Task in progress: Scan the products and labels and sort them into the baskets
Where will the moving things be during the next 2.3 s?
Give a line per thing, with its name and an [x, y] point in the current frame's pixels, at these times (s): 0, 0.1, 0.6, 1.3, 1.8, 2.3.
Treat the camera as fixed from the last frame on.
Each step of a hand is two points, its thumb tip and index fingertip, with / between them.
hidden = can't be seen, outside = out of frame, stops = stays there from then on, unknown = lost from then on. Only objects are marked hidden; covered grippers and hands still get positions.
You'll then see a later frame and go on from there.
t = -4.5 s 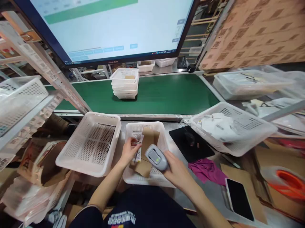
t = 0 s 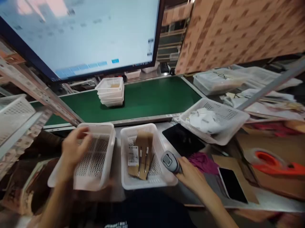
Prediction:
gray handheld barcode scanner: [170, 161] [173, 171] [165, 176] [162, 180] [156, 168] [169, 177]
white barcode label: [133, 156] [133, 156] [133, 156] [136, 158] [138, 156] [137, 162]
left hand: [92, 135]/[89, 130] [140, 153]/[132, 142] [153, 170]/[148, 155] [144, 162]/[144, 161] [144, 161]/[141, 162] [132, 148]/[130, 143]
right hand: [178, 174]/[174, 169] [178, 179]/[177, 176] [168, 185]/[168, 181] [163, 189]/[164, 184] [158, 178]/[159, 173] [168, 184]/[171, 181]

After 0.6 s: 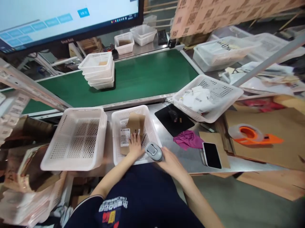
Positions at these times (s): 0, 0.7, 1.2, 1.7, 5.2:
gray handheld barcode scanner: [153, 151] [149, 155] [145, 146] [156, 153] hidden
left hand: [144, 147]/[139, 135] [135, 141]/[135, 140] [134, 140]/[132, 142] [123, 129]/[121, 124] unknown
right hand: [155, 159]/[156, 156] [150, 163]/[152, 159] [146, 154]/[147, 150] [154, 159]/[158, 156] unknown

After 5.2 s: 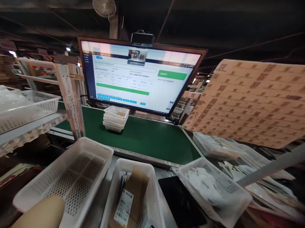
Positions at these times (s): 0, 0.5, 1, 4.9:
gray handheld barcode scanner: hidden outside outside [174, 202]

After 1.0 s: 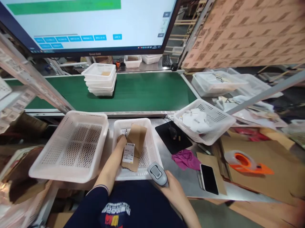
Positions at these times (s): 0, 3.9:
gray handheld barcode scanner: [157, 174] [168, 146]
left hand: [129, 138]/[126, 137] [132, 147]/[131, 149]
right hand: [156, 181]/[158, 178] [155, 154]/[155, 149]

